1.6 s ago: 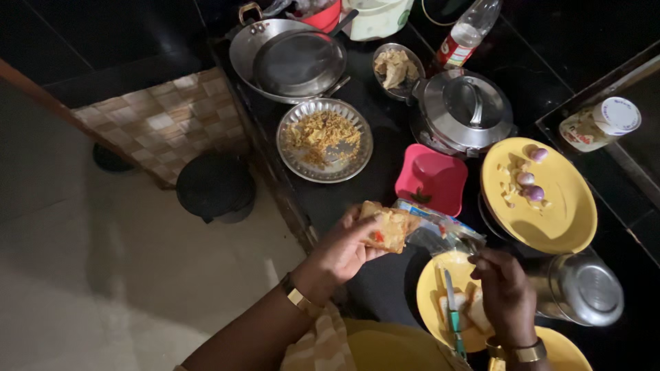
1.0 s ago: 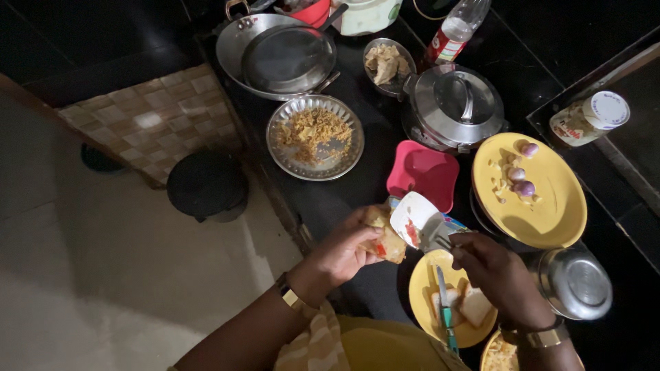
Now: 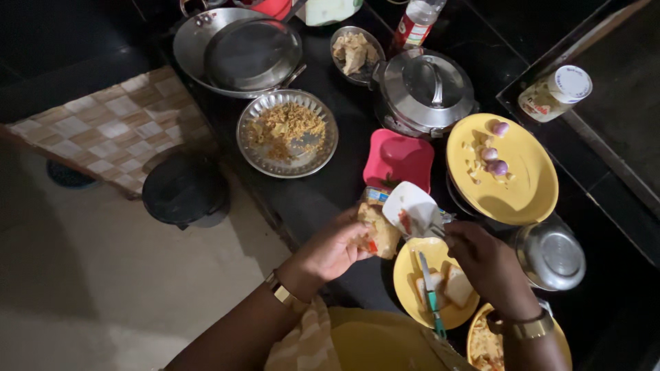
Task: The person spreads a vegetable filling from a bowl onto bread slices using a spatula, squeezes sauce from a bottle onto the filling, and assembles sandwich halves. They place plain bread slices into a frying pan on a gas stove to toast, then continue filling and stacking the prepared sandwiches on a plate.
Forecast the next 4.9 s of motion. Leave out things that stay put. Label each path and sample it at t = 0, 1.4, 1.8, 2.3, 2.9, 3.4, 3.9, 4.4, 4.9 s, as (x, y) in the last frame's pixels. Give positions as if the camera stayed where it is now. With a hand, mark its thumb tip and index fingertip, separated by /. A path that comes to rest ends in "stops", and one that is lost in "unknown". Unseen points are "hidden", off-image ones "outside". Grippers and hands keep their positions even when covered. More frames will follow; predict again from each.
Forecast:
toast slice topped with vegetable filling: (378, 233) (391, 224) (406, 225) (457, 262) (527, 351) outside (466, 332) (441, 328) (441, 328)
metal spatula: (418, 214) (426, 238) (468, 238) (485, 294) outside outside outside (493, 361) outside
left hand: (364, 227)/(376, 213) (377, 212)/(390, 201) (390, 212)/(401, 197) (452, 280)/(458, 236) (505, 340)/(537, 319) (517, 353)/(526, 352) (464, 307)/(472, 313) (442, 306)/(448, 316) (443, 306)/(448, 311)
right hand: (451, 245)/(451, 228) (461, 268)/(463, 258) (491, 279)/(498, 263) (508, 334)/(513, 331) outside outside outside outside outside

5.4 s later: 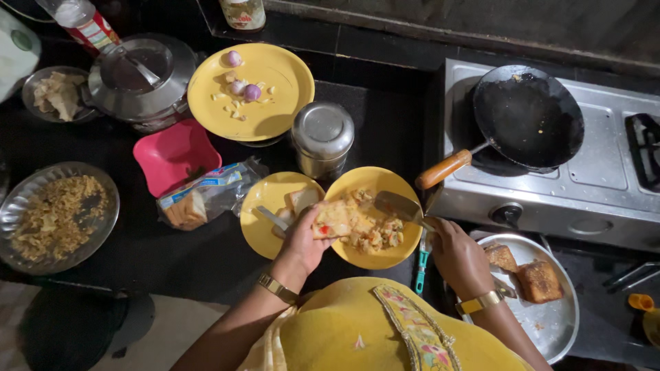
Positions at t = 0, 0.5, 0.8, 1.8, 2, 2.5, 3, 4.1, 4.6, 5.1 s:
toast slice topped with vegetable filling: (332, 220) (330, 221) (332, 223) (352, 225) (351, 221) (358, 220) (353, 217) (372, 224) (376, 234) (374, 226)
metal spatula: (403, 208) (396, 190) (381, 198) (385, 217) (397, 226) (413, 223) (418, 216) hidden hidden (408, 232)
left hand: (316, 207)/(329, 204) (311, 212)/(319, 205) (315, 213)/(323, 206) (332, 207)/(347, 202) (333, 206)/(351, 201) (356, 214)/(348, 202) (349, 216)/(343, 198) (372, 218)/(373, 207) (365, 209)/(380, 214) (366, 213)/(372, 205)
right hand: (434, 236)/(431, 218) (425, 216)/(416, 198) (408, 218)/(402, 206) (422, 242)/(417, 229) (427, 256)/(421, 239) (447, 252)/(445, 242) (441, 248)/(441, 232) (407, 233)/(392, 220) (414, 234)/(388, 218) (426, 228)/(400, 218)

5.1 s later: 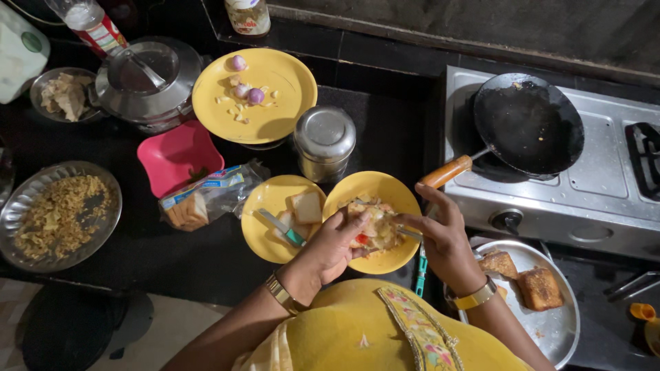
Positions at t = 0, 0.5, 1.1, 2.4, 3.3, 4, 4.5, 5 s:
toast slice topped with vegetable filling: (372, 227) (366, 217) (366, 216) (372, 232) (363, 218) (366, 221) (368, 212) (369, 208)
left hand: (364, 214)/(371, 207) (361, 212)/(365, 200) (354, 221)/(358, 198) (359, 216)/(367, 206) (344, 207)/(361, 199) (345, 210)/(359, 198) (349, 213)/(359, 194) (349, 211)/(359, 192)
right hand: (424, 230)/(398, 219) (421, 239)/(394, 224) (423, 234)/(401, 214) (409, 230)/(380, 213) (414, 245)/(385, 237) (418, 247)/(397, 235) (395, 252)/(368, 220) (394, 250)/(366, 220)

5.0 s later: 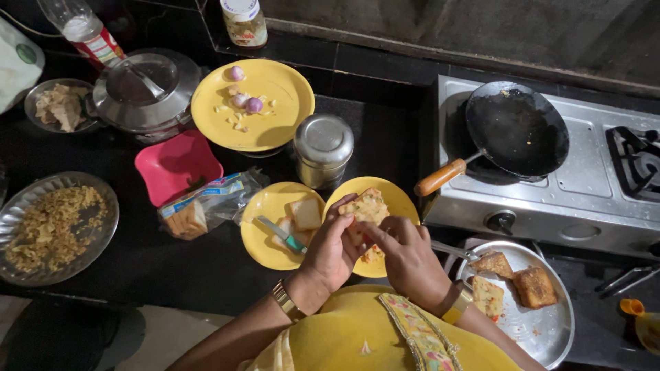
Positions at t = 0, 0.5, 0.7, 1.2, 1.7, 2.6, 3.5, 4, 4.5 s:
toast slice topped with vegetable filling: (365, 211) (363, 217) (362, 217) (366, 218) (369, 217) (367, 226) (564, 265) outside (636, 289)
sauce bottle with yellow label: (649, 331) (649, 331) (649, 331) (649, 331) (649, 331) (649, 331) (649, 331) (616, 324) (605, 327)
left hand: (346, 215)/(355, 196) (341, 213)/(353, 196) (340, 214)/(353, 196) (344, 215)/(354, 197) (346, 214)/(356, 197) (346, 219)/(365, 207) (558, 245)/(567, 248) outside (633, 268)/(639, 273)
right hand: (391, 251)/(363, 223) (389, 263)/(358, 243) (386, 260)/(363, 246) (378, 266)/(362, 248) (404, 262)/(382, 232) (411, 256)/(398, 235) outside outside outside

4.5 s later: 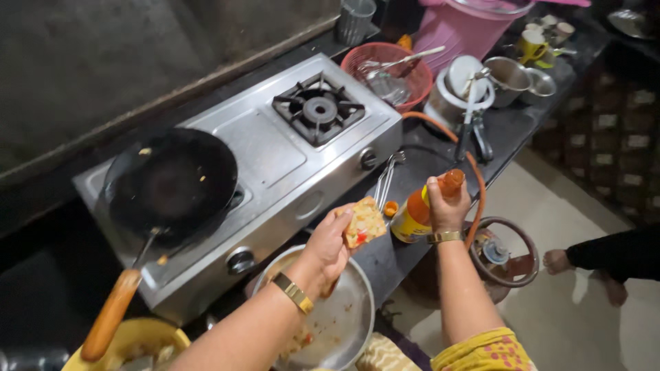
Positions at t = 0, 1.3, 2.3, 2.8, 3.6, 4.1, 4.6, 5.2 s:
toast slice topped with vegetable filling: (362, 223) (247, 301) (257, 303) (255, 304) (255, 310) (257, 311) (253, 320) (263, 325)
sauce bottle with yellow label: (423, 209) (430, 306) (452, 271) (448, 271) (443, 275) (436, 301) (439, 306) (436, 334)
left hand: (348, 211)/(357, 208) (225, 298)/(242, 277) (236, 300)/(254, 283) (233, 303)/(251, 285) (231, 307)/(249, 289) (235, 306)/(253, 288) (229, 315)/(249, 295) (238, 319)/(261, 298)
right hand: (430, 182)/(440, 178) (266, 341)/(282, 316) (266, 336)/(280, 313) (262, 334)/(277, 319) (270, 325)/(281, 300) (262, 359)/(273, 337) (275, 349)/(283, 325) outside/(281, 351)

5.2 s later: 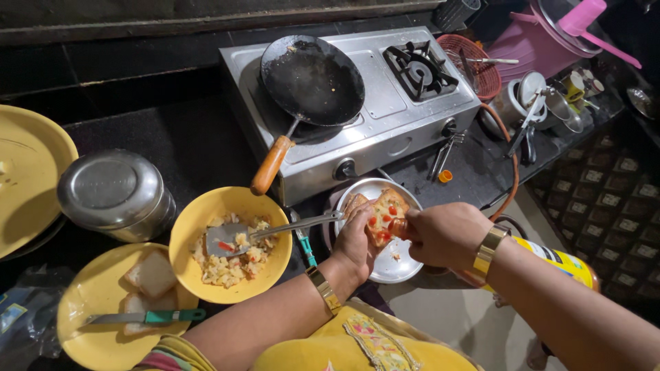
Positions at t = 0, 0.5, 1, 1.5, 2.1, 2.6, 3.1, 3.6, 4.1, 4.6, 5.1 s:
toast slice topped with vegetable filling: (386, 220) (387, 223) (386, 221) (392, 213) (400, 197) (393, 189) (380, 190) (360, 197) (341, 204) (346, 208) (349, 211)
sauce bottle with yellow label: (521, 258) (527, 250) (496, 273) (494, 273) (460, 180) (454, 175) stops
left hand: (369, 208)/(384, 199) (374, 212)/(389, 205) (368, 208)/(381, 200) (372, 200)/(391, 193) (381, 184)/(395, 177) (383, 183)/(385, 171) (357, 178)/(371, 172) (333, 186)/(350, 180) (316, 194)/(331, 182) (325, 196)/(341, 185) (327, 196)/(344, 188)
right hand: (415, 246)/(418, 234) (421, 235)/(423, 223) (428, 237)/(433, 225) (436, 235)/(441, 216) (477, 151)/(485, 151) (469, 147)/(480, 148) (466, 168)/(501, 158) (407, 217)/(408, 196) (366, 239)/(365, 206) (369, 224)/(361, 194) (372, 220)/(364, 192)

